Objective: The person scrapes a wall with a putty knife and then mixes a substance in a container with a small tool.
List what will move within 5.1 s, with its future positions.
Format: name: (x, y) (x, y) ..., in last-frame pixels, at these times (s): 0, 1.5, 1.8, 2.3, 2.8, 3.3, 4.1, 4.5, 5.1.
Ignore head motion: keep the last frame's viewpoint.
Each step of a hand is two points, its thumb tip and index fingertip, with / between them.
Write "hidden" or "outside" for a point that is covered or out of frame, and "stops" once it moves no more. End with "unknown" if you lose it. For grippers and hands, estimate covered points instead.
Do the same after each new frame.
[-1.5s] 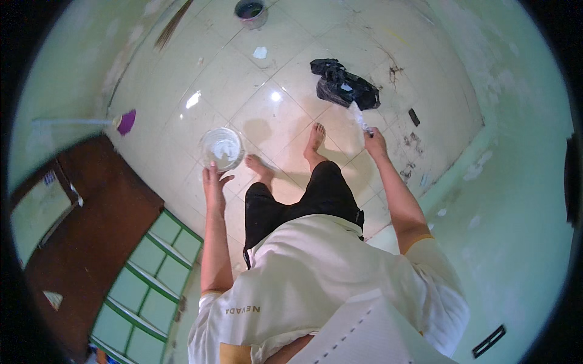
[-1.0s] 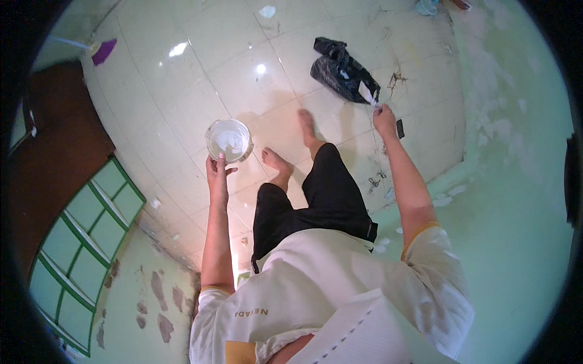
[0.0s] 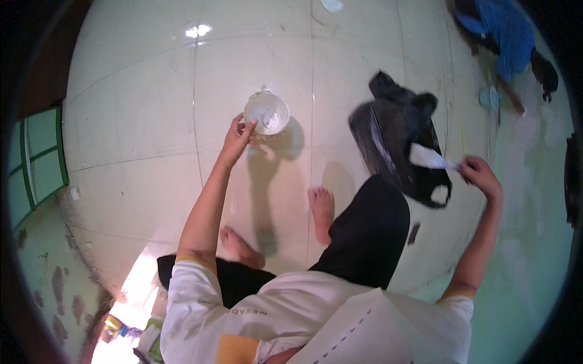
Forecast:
clear plastic tub: (267, 113) (255, 109) stops
putty knife: (440, 161) (444, 86) (432, 63) (376, 5) (376, 6) (351, 45) (337, 25) (387, 13) (376, 33)
large black plastic bag: (397, 150) (388, 132) (381, 116) (353, 79) (338, 67) (329, 78) (332, 76) (321, 81) (318, 96)
left hand: (255, 121)/(243, 115) (330, 116)/(319, 103) (348, 125)/(326, 97) (351, 114)/(313, 88) (326, 94)/(304, 80) (327, 98)/(306, 82) (332, 105)/(325, 100) (337, 114)/(333, 109) (329, 144)/(325, 140)
right hand: (462, 166)/(464, 172) (422, 105)/(424, 103) (412, 81)/(412, 78) (369, 36)/(372, 35) (373, 38)/(383, 32) (342, 52)/(347, 43) (339, 54)/(348, 47) (375, 35)/(387, 33) (384, 60)/(390, 69)

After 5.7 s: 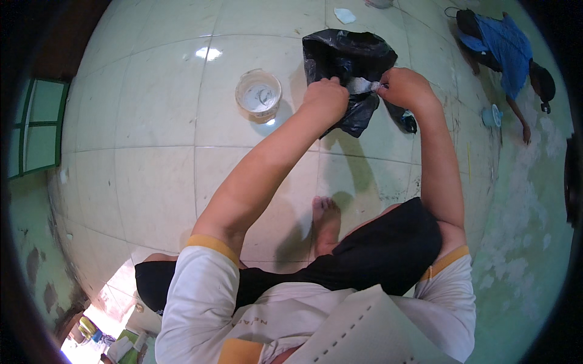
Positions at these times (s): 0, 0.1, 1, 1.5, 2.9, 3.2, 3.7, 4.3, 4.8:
large black plastic bag: (349, 73) (349, 77) (350, 82) (347, 83) (340, 91) (343, 92) (345, 92) (353, 90) (361, 91)
left hand: (332, 101)/(339, 96) (328, 103)/(331, 97) (325, 114)/(332, 105) (323, 115)/(333, 104) (327, 125)/(337, 111) (327, 125)/(337, 112) (327, 123)/(339, 110) (329, 115)/(340, 100) (319, 87)/(325, 77)
right hand: (386, 91)/(391, 88) (393, 92)/(398, 89) (367, 71)/(368, 73) (364, 68)/(360, 51) (355, 100)/(357, 94) (354, 98)/(355, 92) (359, 93)/(359, 86) (379, 88)/(377, 82) (391, 90)/(384, 87)

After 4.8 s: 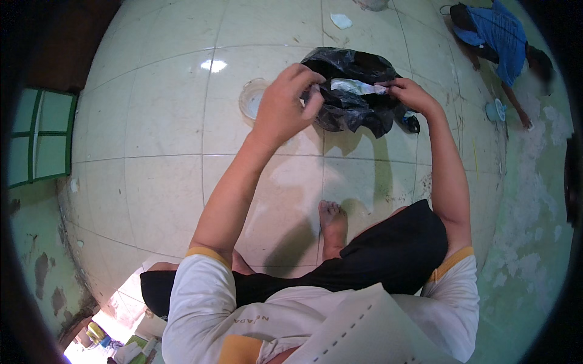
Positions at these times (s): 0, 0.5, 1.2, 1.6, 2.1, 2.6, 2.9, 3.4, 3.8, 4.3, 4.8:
clear plastic tub: (252, 100) (252, 100) (263, 102) (264, 103) (251, 101) (247, 99) (246, 107) (261, 111) stops
putty knife: (366, 88) (370, 85) (364, 77) (353, 69) (287, 75) (267, 83) (367, 54) (422, 89) (395, 71) (376, 86) hidden
large black plastic bag: (352, 92) (338, 90) (321, 107) (321, 107) (321, 107) (321, 107) (321, 107) (321, 107) (352, 75) (368, 73) (348, 83)
left hand: (315, 92)/(321, 82) (334, 116)/(340, 104) (250, 110)/(238, 108) (252, 109)/(250, 108) (232, 97)/(234, 98) (230, 96)/(233, 94) (233, 105)/(233, 102) (229, 99)/(221, 90) (328, 59)/(336, 40) (355, 57)/(345, 54) (347, 130)/(344, 123)
right hand: (390, 90)/(384, 88) (394, 88)/(386, 86) (390, 81)/(377, 76) (384, 73)/(369, 69) (320, 69)/(310, 61) (303, 84)/(290, 71) (406, 57)/(396, 44) (450, 109)/(446, 96) (425, 88)/(419, 74) (401, 95)/(395, 85) (379, 86)/(378, 86)

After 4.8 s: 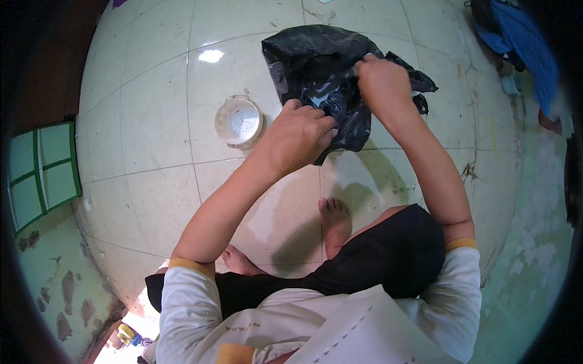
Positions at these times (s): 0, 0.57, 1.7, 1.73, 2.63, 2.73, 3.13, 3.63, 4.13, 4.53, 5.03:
putty knife: hidden hidden (358, 79) (358, 79) (332, 94) (335, 94) (338, 93) (342, 89) (355, 82) (352, 74) (258, 102)
large black plastic bag: (323, 82) (323, 80) (328, 93) (328, 93) (318, 93) (319, 93) (322, 92) (329, 90) (325, 85) stops
left hand: (331, 135)/(328, 126) (319, 103)/(309, 91) (322, 138)/(320, 122) (322, 139)/(320, 122) (308, 128)/(316, 119) (309, 128)/(316, 120) (313, 130)/(309, 125) (314, 140)/(307, 129) (265, 173)/(266, 150) (216, 158)/(212, 155) (222, 148)/(223, 153)
right hand: (368, 73)/(369, 73) (361, 62)/(362, 61) (369, 78)/(366, 74) (368, 79)/(366, 75) (346, 94)/(340, 88) (348, 94)/(342, 88) (351, 91)/(347, 85) (366, 86)/(361, 79) (385, 83)/(376, 74) (389, 74)/(378, 67) (282, 88)/(278, 82)

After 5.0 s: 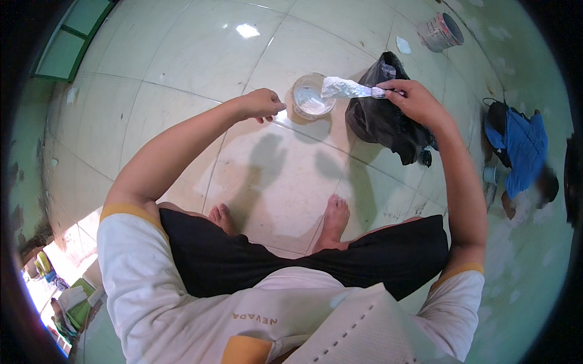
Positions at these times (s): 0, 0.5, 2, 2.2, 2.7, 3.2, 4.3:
clear plastic tub: (312, 96) (313, 96) (230, 44) (227, 46) (233, 47) (230, 52) (230, 42)
putty knife: (359, 90) (326, 89) (258, 33) (252, 37) (256, 41) (251, 49) (255, 44)
large black plastic bag: (384, 111) (384, 111) (416, 113) (412, 118) (414, 139) (409, 148) (409, 148)
gray bucket with red label: (440, 33) (440, 33) (440, 33) (440, 33) (440, 33) (440, 33) (381, 10)
left hand: (287, 106)/(277, 112) (298, 114)/(293, 118) (210, 57)/(213, 64) (208, 62)/(210, 69) (214, 63)/(218, 68) (213, 70)/(215, 74) (209, 58)/(211, 64)
right hand: (388, 93)/(381, 87) (340, 97)/(342, 97) (356, 130)/(358, 118) (361, 112)/(362, 103) (370, 136)/(374, 129) (398, 55)/(411, 50) (388, 25)/(394, 28)

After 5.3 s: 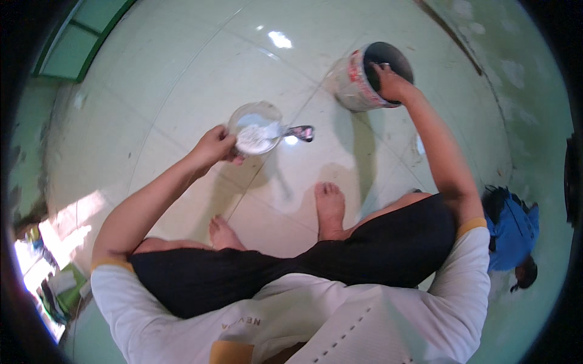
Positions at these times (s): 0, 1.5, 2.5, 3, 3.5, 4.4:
clear plastic tub: (256, 129) (262, 124) (273, 123) (272, 122) (267, 120) (264, 122)
putty knife: (287, 132) (296, 130) (315, 133) (315, 132) (309, 129) (295, 131)
green plastic cup: hidden (396, 56) (270, 66) (269, 72) (333, 38) hidden
left hand: (236, 137)/(235, 140) (241, 133)/(235, 135) (249, 129)/(248, 134) (250, 127)/(251, 130) (244, 126)/(243, 128) (238, 129)/(235, 132)
right hand: (378, 87)/(372, 63) (407, 61)/(403, 64) (292, 74)/(288, 35) (294, 82)/(284, 35) (347, 46)/(349, 24) (359, 79)/(360, 79)

